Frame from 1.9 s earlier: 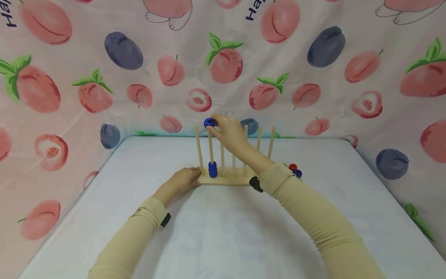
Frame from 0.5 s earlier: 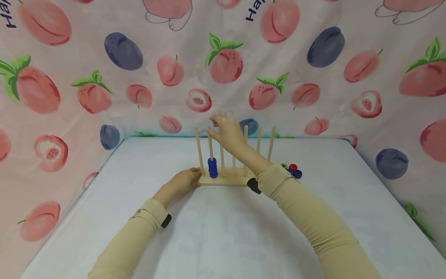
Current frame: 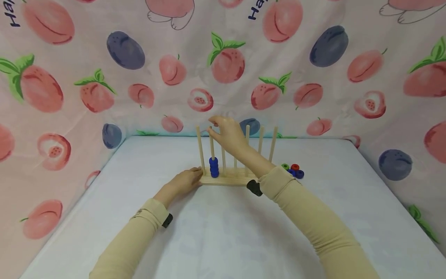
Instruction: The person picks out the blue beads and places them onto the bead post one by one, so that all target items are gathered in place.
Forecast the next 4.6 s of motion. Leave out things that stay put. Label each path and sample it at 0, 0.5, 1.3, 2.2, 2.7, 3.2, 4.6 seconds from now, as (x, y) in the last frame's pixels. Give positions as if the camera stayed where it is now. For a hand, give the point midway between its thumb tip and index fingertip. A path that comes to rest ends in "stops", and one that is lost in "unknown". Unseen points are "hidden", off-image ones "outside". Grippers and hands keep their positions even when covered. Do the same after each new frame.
right hand: (208, 126) (210, 130) (224, 144) (249, 156) (258, 162) (269, 171) (280, 186)

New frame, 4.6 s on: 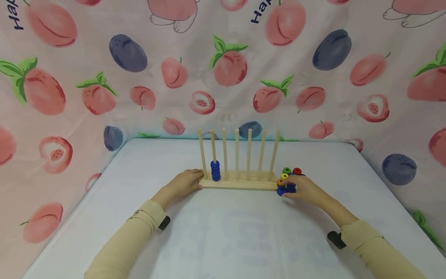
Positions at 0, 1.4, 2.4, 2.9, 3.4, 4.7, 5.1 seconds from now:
blue bead: (282, 191) (281, 189) (271, 190) (264, 188) (255, 182) (232, 169) (223, 159)
right hand: (282, 190) (281, 190) (271, 191) (264, 188) (255, 183) (231, 168) (225, 158)

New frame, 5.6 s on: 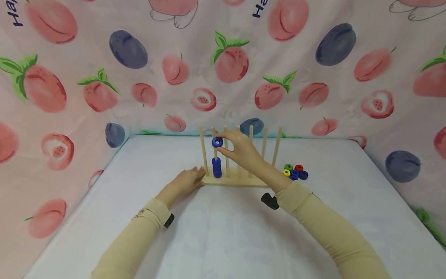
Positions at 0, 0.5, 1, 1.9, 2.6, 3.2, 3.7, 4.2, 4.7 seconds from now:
blue bead: (217, 142) (217, 128) (214, 125) (216, 156) stops
right hand: (218, 142) (217, 129) (213, 125) (213, 126) (215, 128) (215, 133) (224, 144) (243, 156) (266, 163)

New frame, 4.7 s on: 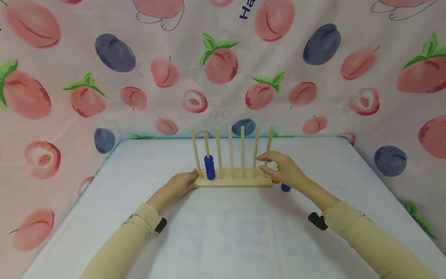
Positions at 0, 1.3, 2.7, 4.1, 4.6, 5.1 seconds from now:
blue bead: (286, 188) (286, 188) (285, 186) (285, 182) (284, 181) (271, 180)
right hand: (259, 163) (284, 181) (287, 188) (286, 185) (284, 183) (271, 181)

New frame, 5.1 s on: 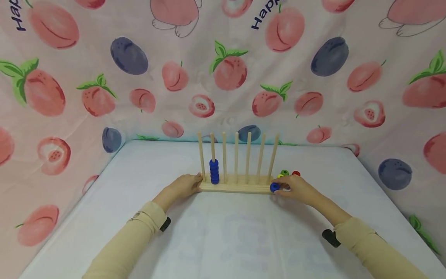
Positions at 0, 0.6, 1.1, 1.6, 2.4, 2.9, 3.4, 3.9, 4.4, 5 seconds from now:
blue bead: (275, 187) (255, 185) (241, 183) (230, 181) (221, 165) (217, 153) (214, 140) (215, 132) (209, 131) (216, 156)
right hand: (275, 188) (255, 186) (241, 184) (231, 181) (221, 165) (217, 152) (215, 139) (214, 131) stops

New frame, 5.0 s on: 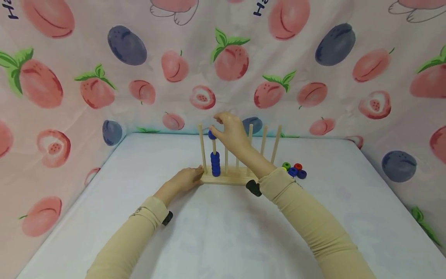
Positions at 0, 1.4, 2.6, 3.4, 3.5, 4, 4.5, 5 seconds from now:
right hand: (213, 123) (211, 126) (226, 152) (255, 168) (260, 169) (277, 174) (288, 178) (290, 177)

